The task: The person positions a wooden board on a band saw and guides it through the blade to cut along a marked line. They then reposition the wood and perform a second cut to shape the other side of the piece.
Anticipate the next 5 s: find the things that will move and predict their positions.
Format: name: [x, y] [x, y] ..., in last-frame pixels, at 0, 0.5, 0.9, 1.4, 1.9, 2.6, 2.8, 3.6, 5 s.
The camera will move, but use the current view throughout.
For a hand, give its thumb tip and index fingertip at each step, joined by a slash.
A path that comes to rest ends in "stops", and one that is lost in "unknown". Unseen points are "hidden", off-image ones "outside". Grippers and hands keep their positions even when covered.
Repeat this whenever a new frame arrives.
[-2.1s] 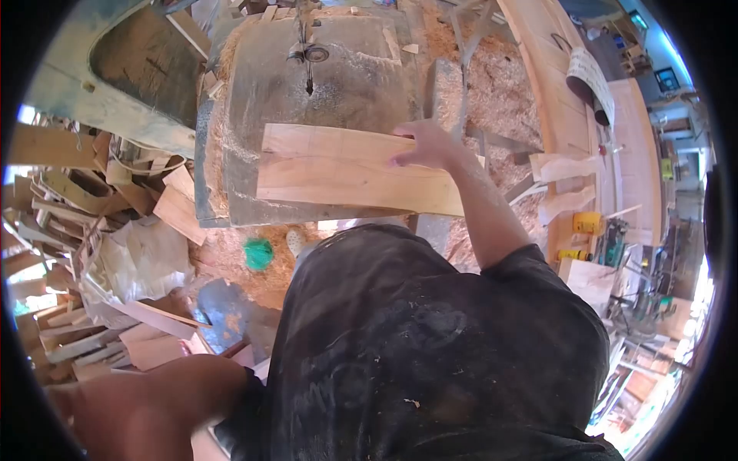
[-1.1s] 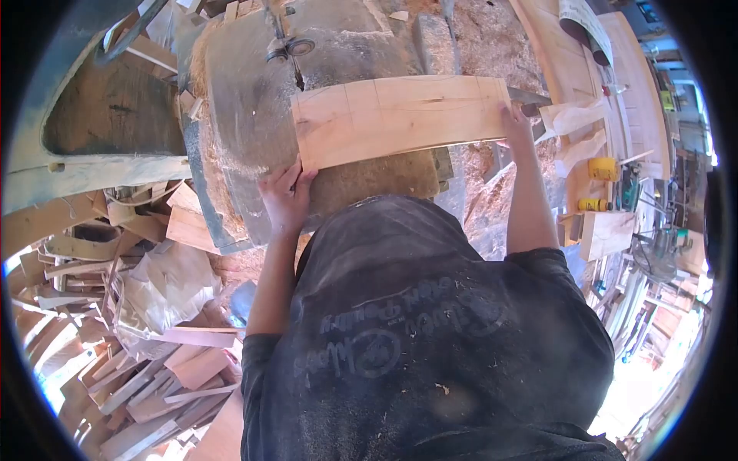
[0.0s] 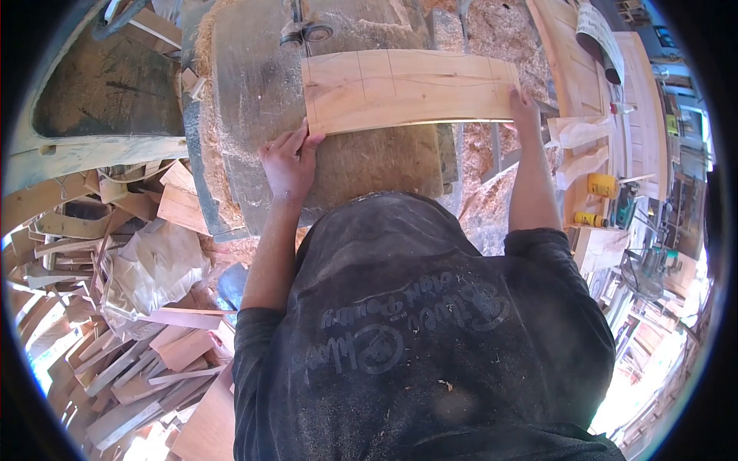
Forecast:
light wooden board with pencil lines: [413, 88] [413, 87] [411, 85] [411, 84] [409, 79] [409, 74] [411, 73] [410, 65] [407, 53]
left hand: [320, 136]/[308, 122] [320, 134]/[309, 121] [319, 133]/[308, 122] [317, 130]/[306, 121] [317, 126]/[307, 115] [314, 116]/[305, 107] [313, 113]/[304, 105] [314, 106]/[304, 103] [312, 93]/[301, 95]
right hand: [510, 85]/[509, 89] [510, 85]/[510, 89] [509, 84]/[507, 88] [509, 83]/[508, 86] [509, 79]/[507, 84] [508, 74]/[508, 78] [507, 73]/[508, 78] [507, 68]/[504, 74] [503, 56]/[501, 63]

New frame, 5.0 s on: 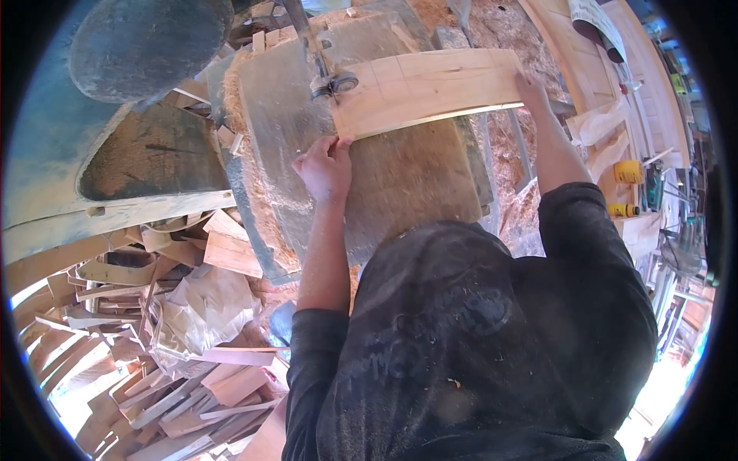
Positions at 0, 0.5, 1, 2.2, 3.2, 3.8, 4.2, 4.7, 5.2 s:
light wooden board with pencil lines: [427, 86] [430, 84] [439, 151] [396, 181] [438, 170] [437, 175] [420, 224] [383, 232] [381, 221]
left hand: [347, 140]/[337, 143] [347, 135]/[340, 139] [367, 220]/[357, 227] [338, 251]/[319, 250] [436, 256]/[419, 246] [442, 267]/[417, 246] [416, 296]/[394, 261] [382, 293]/[361, 268] [383, 286]/[361, 262]
right hand: [512, 69]/[513, 76] [513, 69]/[513, 76] [522, 116]/[521, 115] [445, 149]/[454, 132] [481, 224]/[489, 201] [480, 230]/[484, 200] [453, 281]/[465, 251] [424, 286]/[436, 256] [425, 283]/[434, 252]

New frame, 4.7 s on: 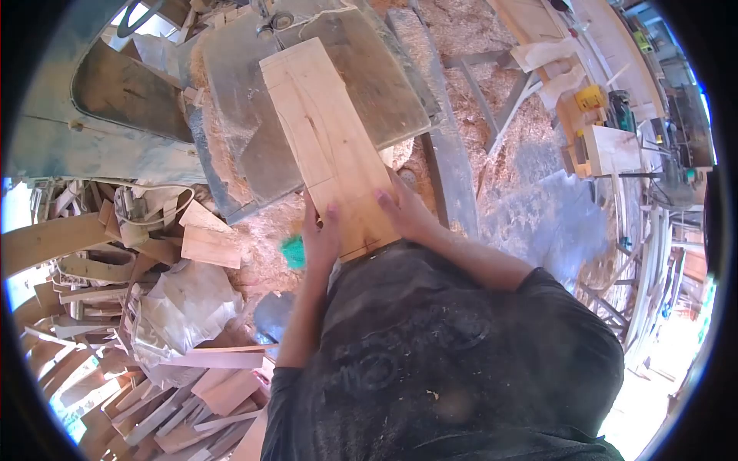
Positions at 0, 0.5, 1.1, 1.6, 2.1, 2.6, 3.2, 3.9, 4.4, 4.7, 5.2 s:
light wooden board with pencil lines: [326, 138] [323, 127] [322, 125] [321, 121] [318, 118] [315, 117] [313, 112] [314, 105] [311, 102] [310, 100] [305, 96]
left hand: [333, 204]/[311, 185] [332, 192]/[310, 177] [332, 190]/[311, 176] [330, 189]/[311, 175] [325, 187]/[306, 174] [322, 184]/[304, 171] [321, 177]/[302, 166] [331, 227]/[303, 192] [325, 227]/[305, 184] [322, 224]/[305, 182] [313, 221]/[297, 176]
right hand: [379, 192]/[387, 163] [378, 186]/[385, 159] [377, 184]/[386, 154] [375, 181]/[384, 152] [370, 181]/[380, 152] [370, 178]/[379, 153] [369, 172]/[378, 147] [365, 164]/[373, 140] [363, 158]/[371, 138] [361, 153]/[368, 132] [350, 154]/[363, 132]

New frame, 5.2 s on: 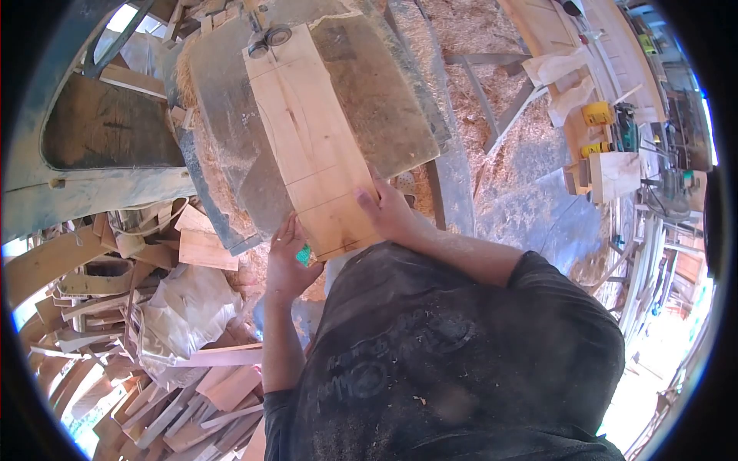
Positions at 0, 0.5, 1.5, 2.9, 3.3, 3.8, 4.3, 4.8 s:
light wooden board with pencil lines: [307, 124] [303, 124] [299, 118] [288, 109] [285, 105] [287, 98] [285, 91] [292, 98]
left hand: [319, 257]/[302, 214] [312, 255]/[291, 208] [311, 242]/[281, 194] [292, 226]/[267, 174] [298, 220]/[269, 170] [303, 213]/[264, 163] [308, 206]/[268, 157] [310, 212]/[274, 164]
right hand: [357, 193]/[369, 164] [346, 195]/[363, 158] [354, 232]/[358, 165] [335, 222]/[338, 148] [336, 210]/[338, 140] [338, 199]/[341, 127] [345, 191]/[343, 116] [346, 193]/[348, 123]

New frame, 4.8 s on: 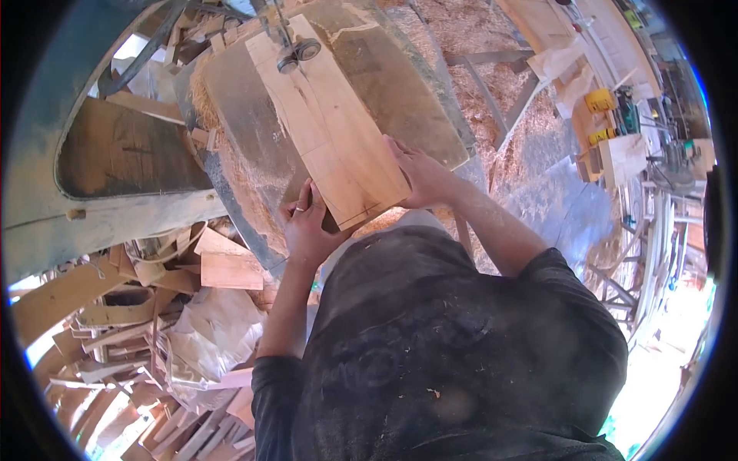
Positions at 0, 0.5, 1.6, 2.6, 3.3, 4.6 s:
light wooden board with pencil lines: [326, 113] [324, 106] [318, 94] [314, 83] [309, 79] [303, 62]
left hand: [353, 225]/[313, 180] [347, 214]/[313, 175] [349, 200]/[305, 158] [352, 179]/[305, 139] [346, 169]/[299, 129] [333, 151]/[285, 115]
right hand: [389, 203]/[386, 135] [395, 194]/[388, 136] [390, 177]/[390, 128] [388, 146]/[385, 105] [383, 138]/[380, 94] [369, 121]/[370, 79]

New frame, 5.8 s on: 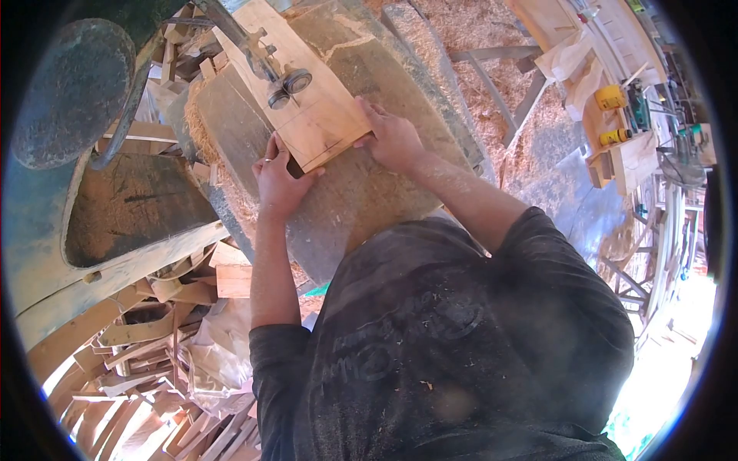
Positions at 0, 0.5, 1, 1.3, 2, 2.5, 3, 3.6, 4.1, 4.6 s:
light wooden board with pencil lines: [289, 81] [286, 69] [289, 63] [286, 60] [291, 51] [290, 48] [291, 42] stops
left hand: [320, 175]/[276, 134] [310, 170]/[281, 128] [302, 166]/[284, 127] [299, 164]/[274, 118] [292, 154]/[269, 108] [287, 145]/[268, 110] [284, 138]/[268, 112] [280, 132]/[261, 113] [278, 129]/[259, 112] [271, 71]/[260, 73]
right hand: [358, 142]/[362, 98] [350, 141]/[358, 97] [345, 141]/[355, 97] [341, 140]/[353, 96] [337, 136]/[348, 93] [335, 130]/[347, 89] [338, 121]/[343, 86] [337, 116]/[339, 81] [334, 109]/[334, 78] [330, 114]/[322, 86]

